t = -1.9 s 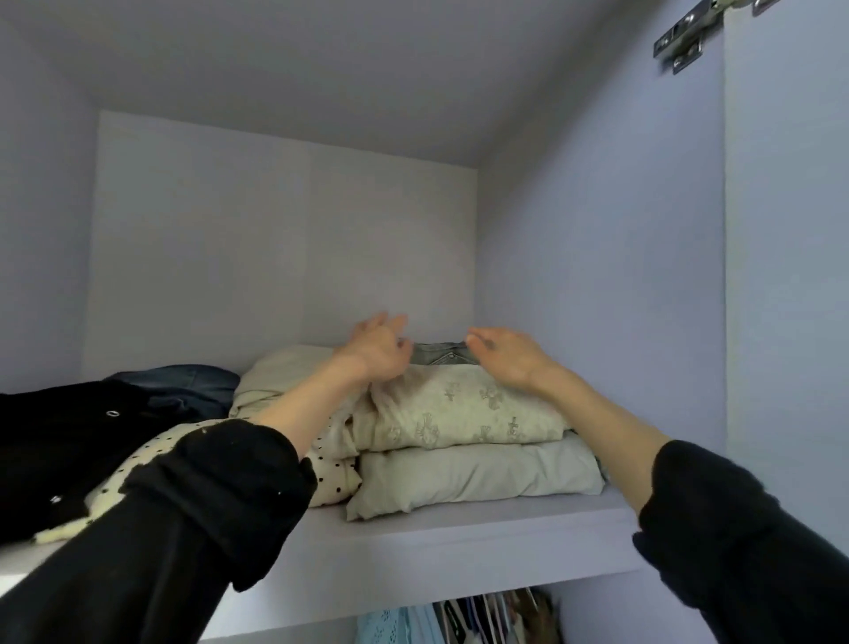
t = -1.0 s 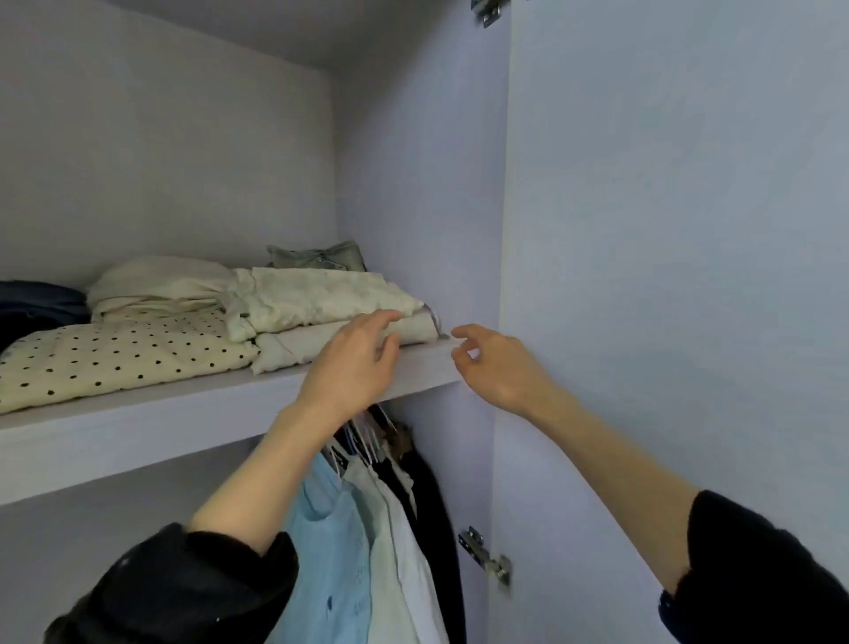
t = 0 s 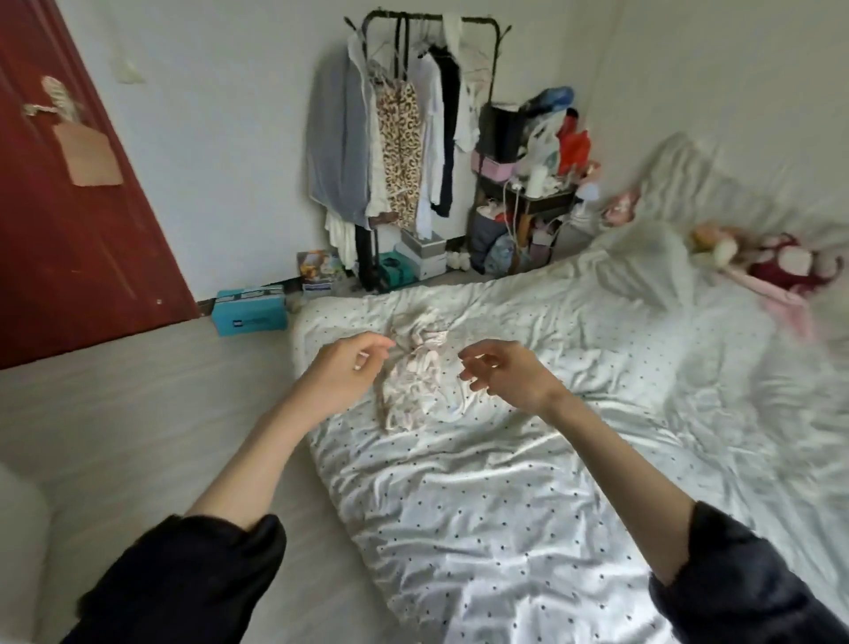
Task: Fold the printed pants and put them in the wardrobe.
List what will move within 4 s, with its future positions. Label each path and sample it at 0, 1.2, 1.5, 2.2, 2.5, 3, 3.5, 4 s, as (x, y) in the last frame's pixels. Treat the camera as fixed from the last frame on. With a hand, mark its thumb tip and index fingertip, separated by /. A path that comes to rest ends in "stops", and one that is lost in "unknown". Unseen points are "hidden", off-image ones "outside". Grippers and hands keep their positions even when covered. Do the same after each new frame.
pale pink printed pants: (418, 372) (418, 372) (423, 355) (497, 307) (571, 289) (596, 285) (555, 273) (514, 247)
left hand: (383, 349)/(399, 346) (423, 363)/(425, 359) (423, 349)/(429, 354) (526, 272)/(526, 273) (566, 208)/(569, 208) (551, 210)/(555, 199) (509, 202)/(504, 198) (474, 162)/(476, 164)
right hand: (463, 360)/(453, 359) (442, 337)/(443, 351) (446, 334)/(449, 330) (569, 277)/(559, 279) (679, 232)/(669, 235) (736, 227)/(710, 220) (661, 206)/(659, 217) (582, 165)/(579, 168)

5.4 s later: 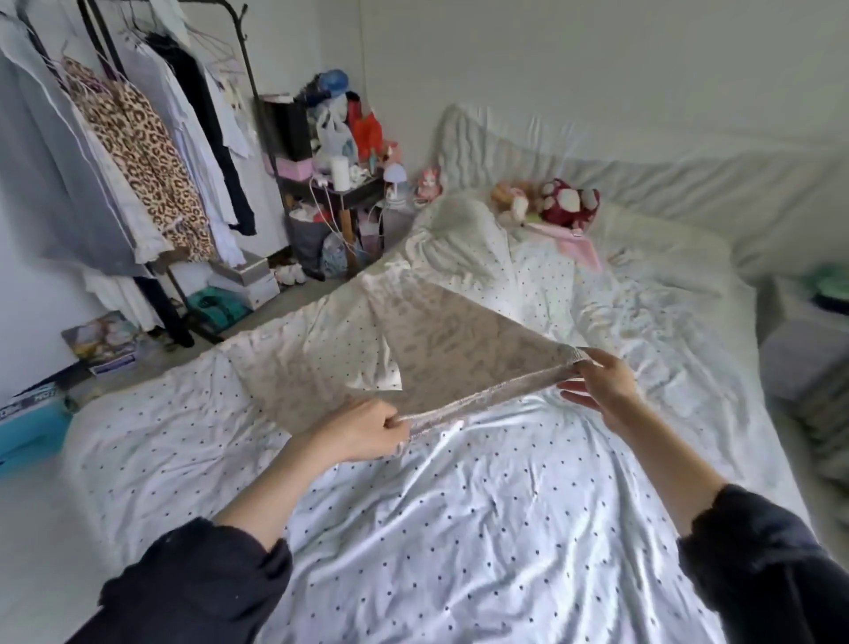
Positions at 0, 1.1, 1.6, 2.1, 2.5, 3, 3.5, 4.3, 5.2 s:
pale pink printed pants: (431, 356) (619, 580) (578, 569) (578, 569) (505, 528) (488, 521) (480, 521) (503, 508) (484, 515)
left hand: (405, 420)/(382, 430) outside outside (367, 533)/(377, 529) (330, 443)/(326, 446) (267, 492)/(260, 479) (316, 469)/(314, 455) (350, 390)/(348, 394) (290, 447)/(287, 445)
right hand: (575, 365)/(565, 354) outside outside (498, 536)/(490, 539) (408, 476)/(408, 462) (396, 481)/(401, 489) (367, 493)/(377, 480) (416, 425)/(424, 428) (362, 547)/(374, 501)

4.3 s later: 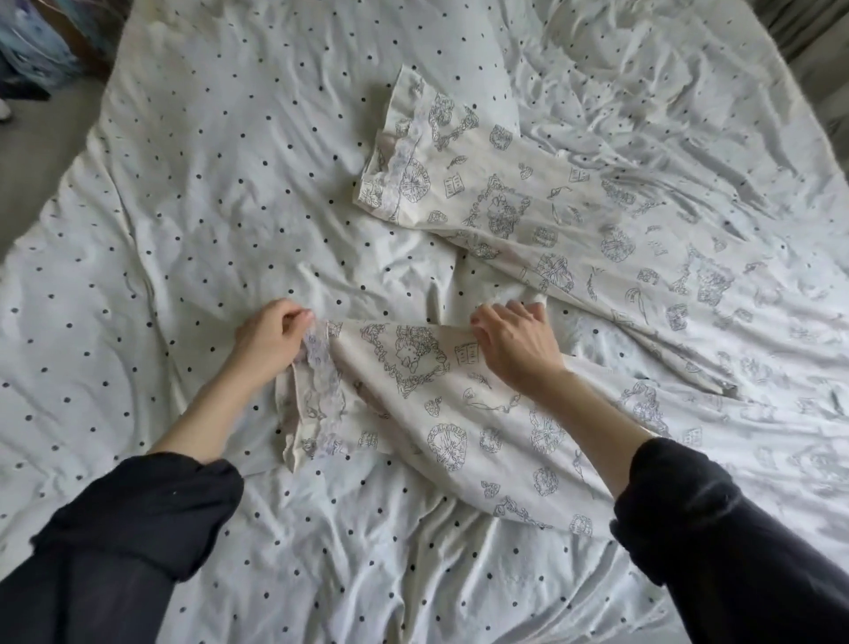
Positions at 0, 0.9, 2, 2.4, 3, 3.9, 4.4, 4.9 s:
pale pink printed pants: (670, 378) (639, 396) (658, 386) (683, 398) (832, 482) (714, 294) (708, 270) (664, 274)
left hand: (308, 313)/(304, 318) (270, 453)/(261, 455) (468, 487)/(471, 479) (464, 520)/(464, 520) (511, 499)/(509, 484) (590, 159)/(597, 152) (571, 157)/(581, 140) (579, 183)/(560, 174)
right hand: (473, 321)/(477, 313) (483, 513)/(462, 451) (842, 525)/(821, 530) outside outside outside (831, 308)/(794, 327) (729, 246)/(714, 247)

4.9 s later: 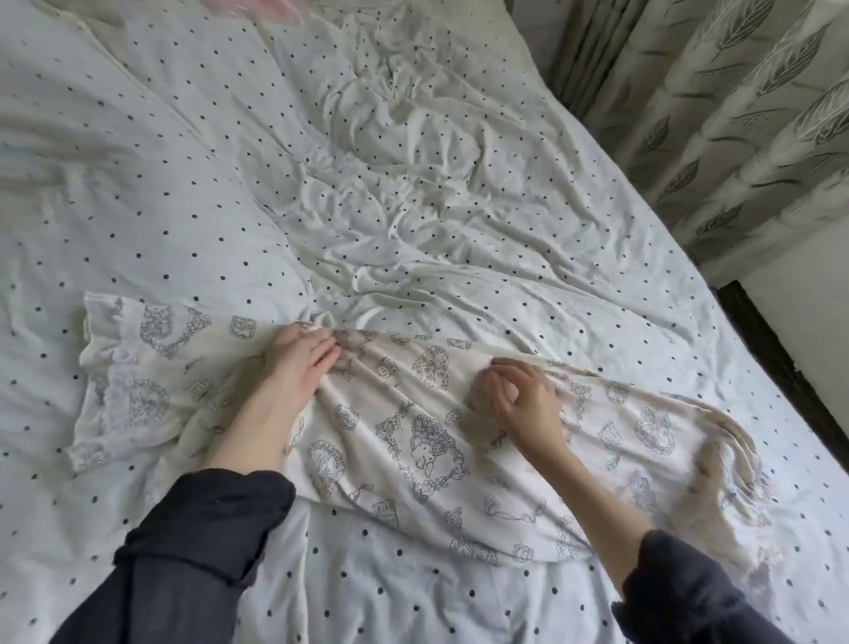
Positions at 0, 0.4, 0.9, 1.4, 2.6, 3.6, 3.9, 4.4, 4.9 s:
pale pink printed pants: (418, 438) (446, 430) (389, 423) (287, 428) (456, 426) (485, 473) (539, 463) (551, 471) (599, 477)
left hand: (326, 342)/(317, 325) (186, 426)/(194, 408) (214, 523)/(211, 468) (47, 367)/(42, 366) (282, 405)/(295, 384) (359, 404)/(359, 363) (389, 418)/(385, 397) (404, 427)/(395, 396) (613, 474)/(599, 428)
right hand: (490, 374)/(483, 371) (325, 425)/(320, 421) (246, 460)/(217, 449) (110, 322)/(112, 277) (359, 362)/(370, 341) (452, 398)/(438, 391) (526, 435)/(519, 414) (476, 438)/(474, 411) (692, 470)/(657, 449)

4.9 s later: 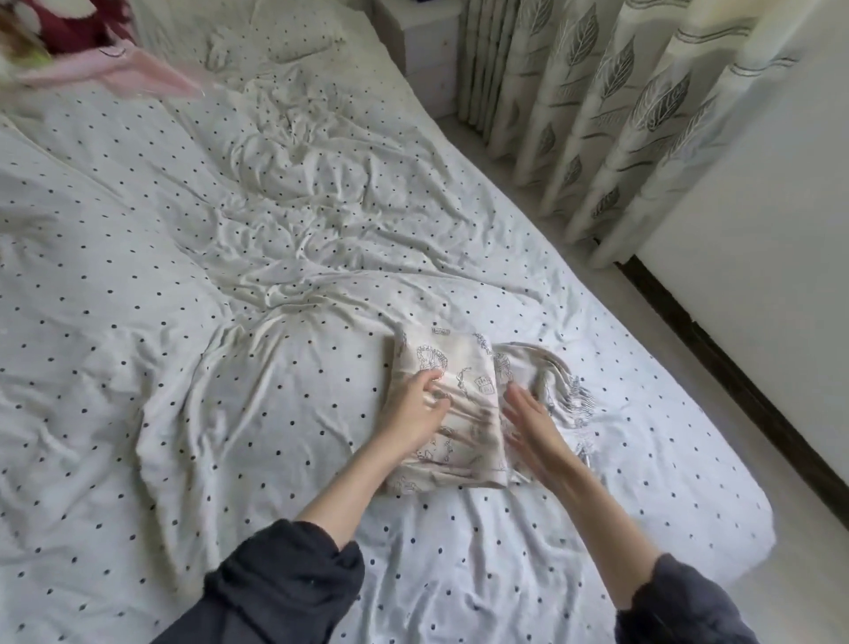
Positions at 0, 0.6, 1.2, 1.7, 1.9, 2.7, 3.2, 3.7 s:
pale pink printed pants: (464, 412) (515, 410) (553, 423) (534, 431) (573, 465) hidden hidden hidden
left hand: (447, 396)/(441, 367) (527, 400)/(512, 365) (530, 399)/(519, 395) (502, 403)/(501, 394) (541, 436)/(544, 426) unknown
right hand: (506, 384)/(497, 380) (586, 407)/(570, 402) (591, 421)/(600, 428) (580, 439)/(587, 442) (638, 490)/(631, 489) unknown

